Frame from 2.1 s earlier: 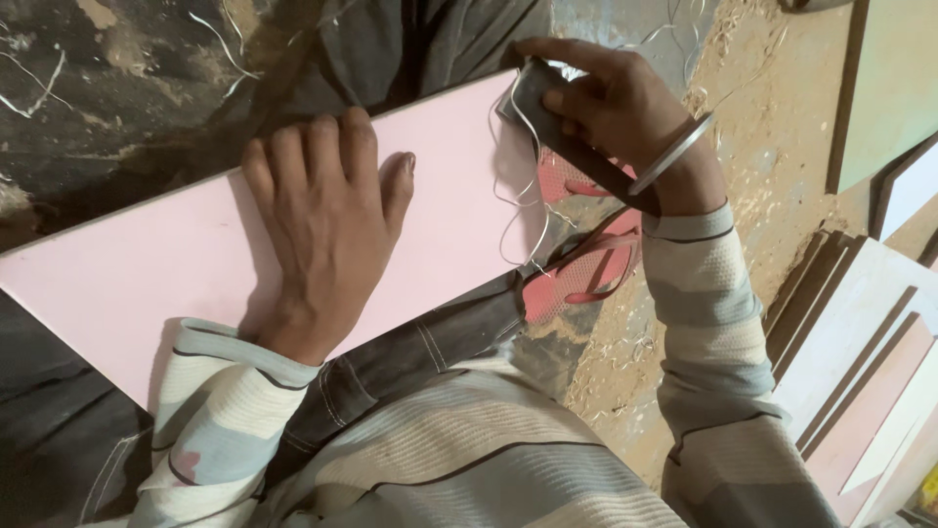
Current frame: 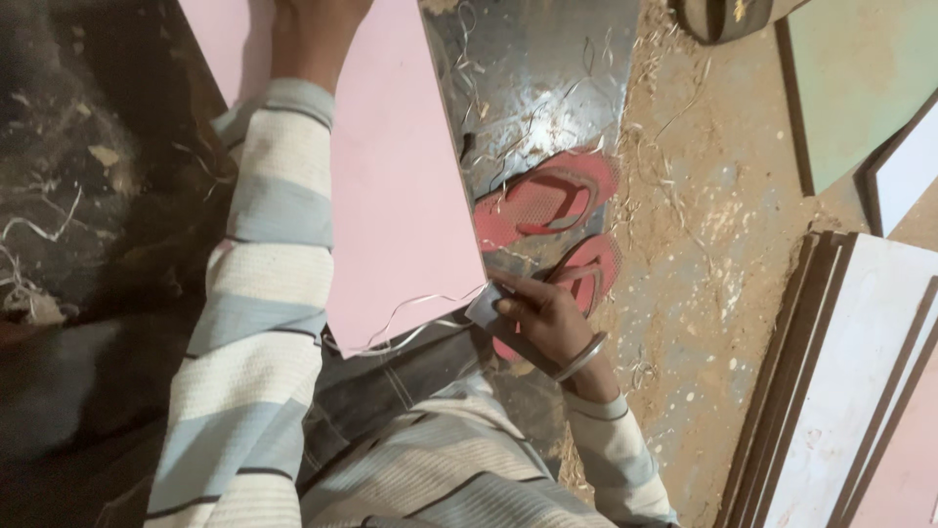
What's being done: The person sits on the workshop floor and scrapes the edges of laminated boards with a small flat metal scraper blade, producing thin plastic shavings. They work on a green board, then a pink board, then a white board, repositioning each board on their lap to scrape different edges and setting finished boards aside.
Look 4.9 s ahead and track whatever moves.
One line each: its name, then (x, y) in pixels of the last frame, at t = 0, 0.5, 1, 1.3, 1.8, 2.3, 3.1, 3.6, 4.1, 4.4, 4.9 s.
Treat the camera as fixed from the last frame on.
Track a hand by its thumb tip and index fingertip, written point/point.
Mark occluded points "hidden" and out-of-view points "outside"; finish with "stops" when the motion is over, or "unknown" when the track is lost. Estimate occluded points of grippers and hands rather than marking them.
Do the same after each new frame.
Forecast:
pink laminated board: hidden (368, 159) (387, 184) (388, 191) (403, 189) (404, 181) (369, 174) (266, 261) (266, 278) (265, 278) (252, 278)
flat metal scraper blade: (513, 330) (496, 243) (495, 115) (492, 143) (483, 80) (492, 20) (493, 30) (499, 287) (507, 291) (511, 288) (498, 288)
right hand: (503, 306)/(492, 274) (493, 213)/(480, 177) (483, 82)/(466, 54) (479, 104)/(464, 72) (464, 37)/(455, 12) outside outside (500, 254)/(499, 230) (503, 262)/(498, 233) (509, 262)/(498, 235) (495, 255)/(495, 222)

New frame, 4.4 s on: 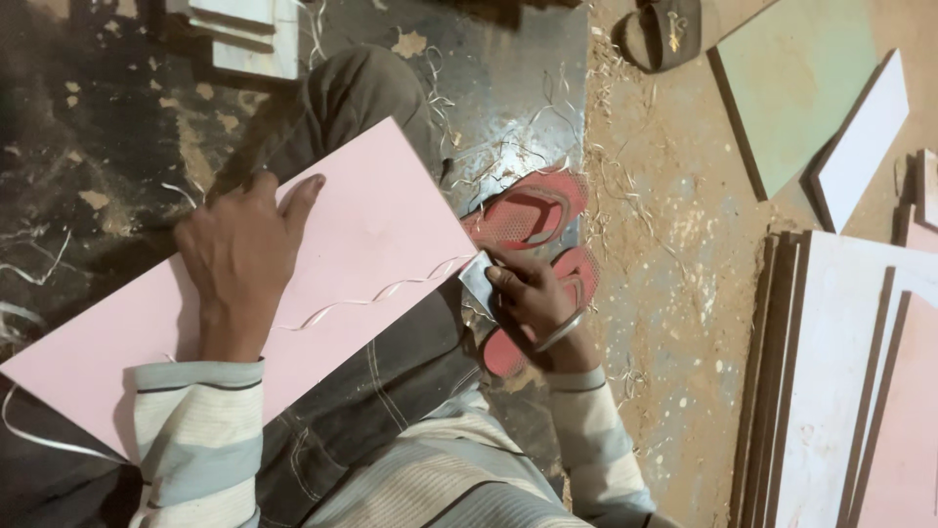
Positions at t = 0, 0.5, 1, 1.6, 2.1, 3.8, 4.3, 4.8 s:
pink laminated board: (256, 305) (243, 306) (253, 318) (256, 314) (248, 320) (343, 300) (333, 268) (167, 324)
flat metal scraper blade: (498, 301) (485, 302) (502, 330) (509, 314) (507, 290) (511, 329) (536, 321) hidden
left hand: (316, 184)/(270, 210) (303, 190)/(259, 216) (322, 198)/(277, 229) (323, 203)/(280, 227) (315, 192)/(276, 216) unknown
right hand: (494, 275)/(481, 252) (480, 270)/(477, 239) (494, 298)/(487, 267) (506, 285)/(495, 252) (493, 260)/(479, 229) (501, 266)/(493, 251) (532, 224)/(518, 234) (451, 10)/(437, 31)

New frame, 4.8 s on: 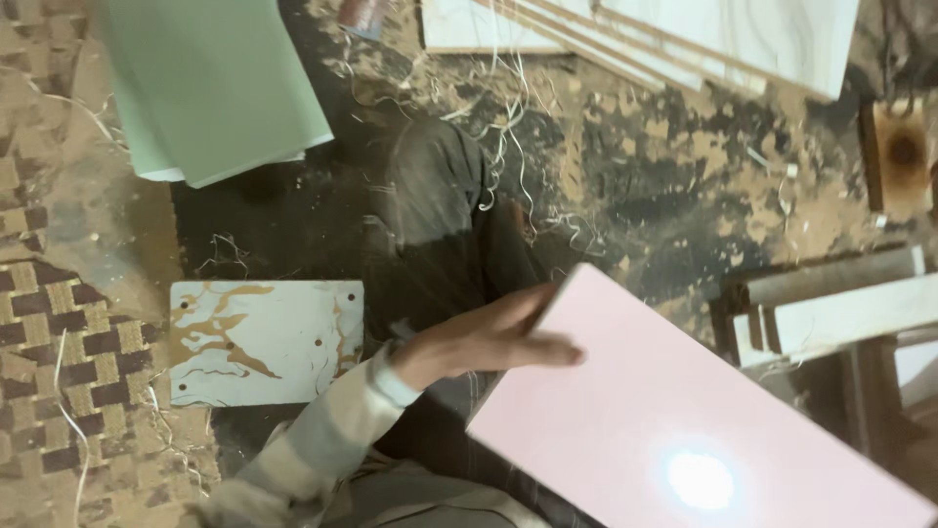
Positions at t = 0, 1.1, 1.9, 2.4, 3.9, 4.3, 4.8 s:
pink laminated board: (696, 440) (168, 52) (226, 47) (229, 57) (157, 7) (174, 28) (177, 28)
flat metal scraper blade: hidden (624, 350) (632, 340) (625, 342) (605, 343) stops
left hand: (566, 357)/(587, 296) (166, 145)/(164, 131) (218, 57)/(112, 30) (233, 77)/(146, 57) (267, 96)/(224, 39) (282, 124)/(259, 76) (290, 135)/(265, 80)
right hand: (848, 501)/(810, 481) (656, 319)/(645, 317) (661, 303)/(647, 305) (655, 309)/(638, 310) (633, 314)/(622, 310) stops

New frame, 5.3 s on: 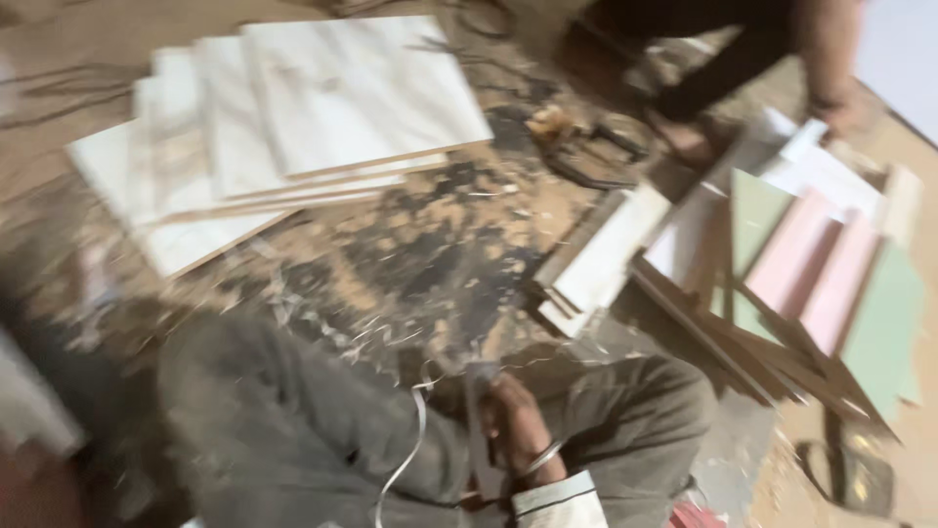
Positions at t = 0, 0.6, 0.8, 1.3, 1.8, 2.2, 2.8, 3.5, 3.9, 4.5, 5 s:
flat metal scraper blade: (484, 428) (475, 405) (574, 419) (616, 414) (637, 461) (656, 501) outside outside outside outside outside
narrow white marbled board: (610, 249) (610, 249) (610, 249) (555, 273) (641, 416) (635, 474) (630, 463) (633, 429) (636, 425) (631, 442) (638, 446)
left hand: (86, 424)/(38, 404) (353, 355)/(331, 326) (529, 370)/(525, 328) (513, 345)/(498, 307) outside/(568, 484) outside/(570, 487) (617, 461)/(602, 415) (639, 450)/(621, 393) (623, 504)/(641, 466) (622, 499)/(641, 463) (621, 492)/(646, 457)
right hand: (497, 384)/(486, 384) (492, 380)/(482, 387) (613, 389)/(605, 385) (654, 399)/(644, 385) (630, 479)/(620, 461) (627, 512)/(633, 519) outside outside outside outside outside

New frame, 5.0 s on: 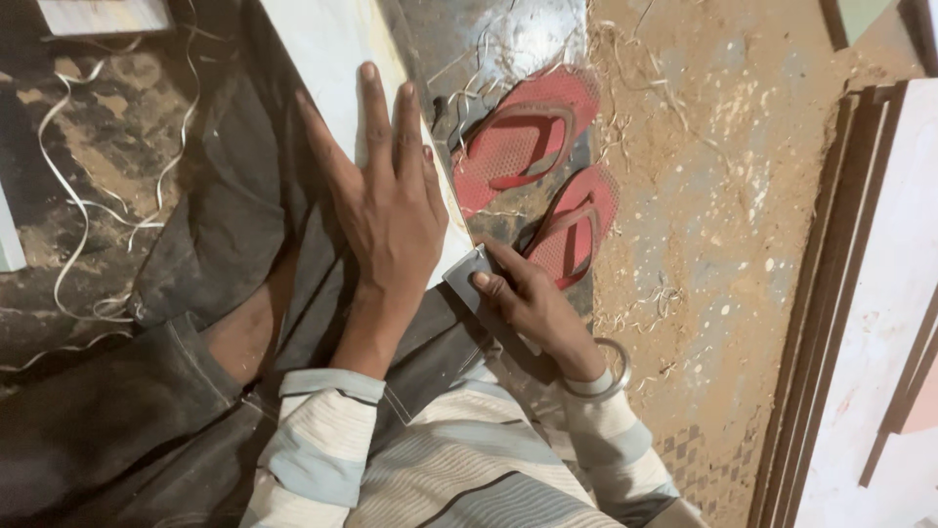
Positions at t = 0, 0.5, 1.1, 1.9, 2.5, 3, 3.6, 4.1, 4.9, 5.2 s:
flat metal scraper blade: (495, 308) (514, 310) (500, 266) (483, 113) outside outside (482, 175) (485, 215) (403, 246) (352, 249)
narrow white marbled board: (369, 95) (387, 132) (388, 136) (366, 73) (356, 52) (357, 60) (373, 55) (397, 92) (246, 169) outside
left hand: (422, 148)/(406, 82) (424, 159)/(404, 94) (392, 159)/(353, 102) (411, 149)/(366, 89) (410, 150)/(369, 89) (431, 136)/(369, 87) (188, 120)/(190, 113) (144, 148)/(93, 146) (283, 198)/(251, 171) outside
right hand: (477, 276)/(478, 239) (496, 274)/(493, 242) (479, 229)/(480, 206) (460, 57)/(458, 38) outside outside (454, 156)/(455, 117) (461, 217)/(463, 148) (368, 234)/(347, 181) (315, 214)/(287, 191)

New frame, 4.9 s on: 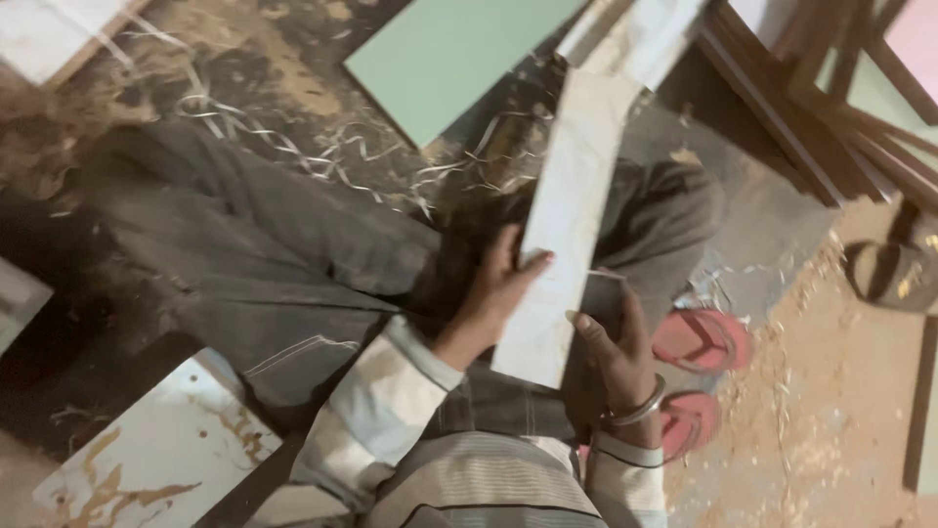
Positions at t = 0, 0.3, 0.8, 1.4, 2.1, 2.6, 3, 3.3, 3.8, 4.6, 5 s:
flat metal scraper blade: (594, 340) (562, 313) (560, 300) (563, 296) (556, 307) (555, 299) (541, 306) (530, 307) (522, 306) (519, 330) (576, 324)
narrow white marbled board: (569, 227) (302, 153) outside outside (10, 230) (10, 230) (10, 230) (10, 230) (10, 230) hidden hidden
narrow white marbled board: (652, 32) (652, 32) (652, 32) (652, 32) (652, 32) (652, 32) (652, 32) (652, 32) (652, 32) (665, 26) (624, 92)
reddish-brown sanding block: hidden hidden hidden hidden hidden outside (97, 25) outside (322, 30) stops
left hand: (552, 254)/(534, 225) (305, 175)/(303, 167) outside (71, 207)/outside outside outside unknown
right hand: (583, 314)/(597, 279) (567, 278)/(562, 253) (567, 260)/(561, 246) (563, 258)/(561, 245) (556, 268)/(556, 260) (552, 263)/(554, 260) (543, 272)/(545, 262) (531, 270)/(533, 269) (528, 271)/(523, 263) (526, 274)/(520, 258) (601, 298)/(605, 289)

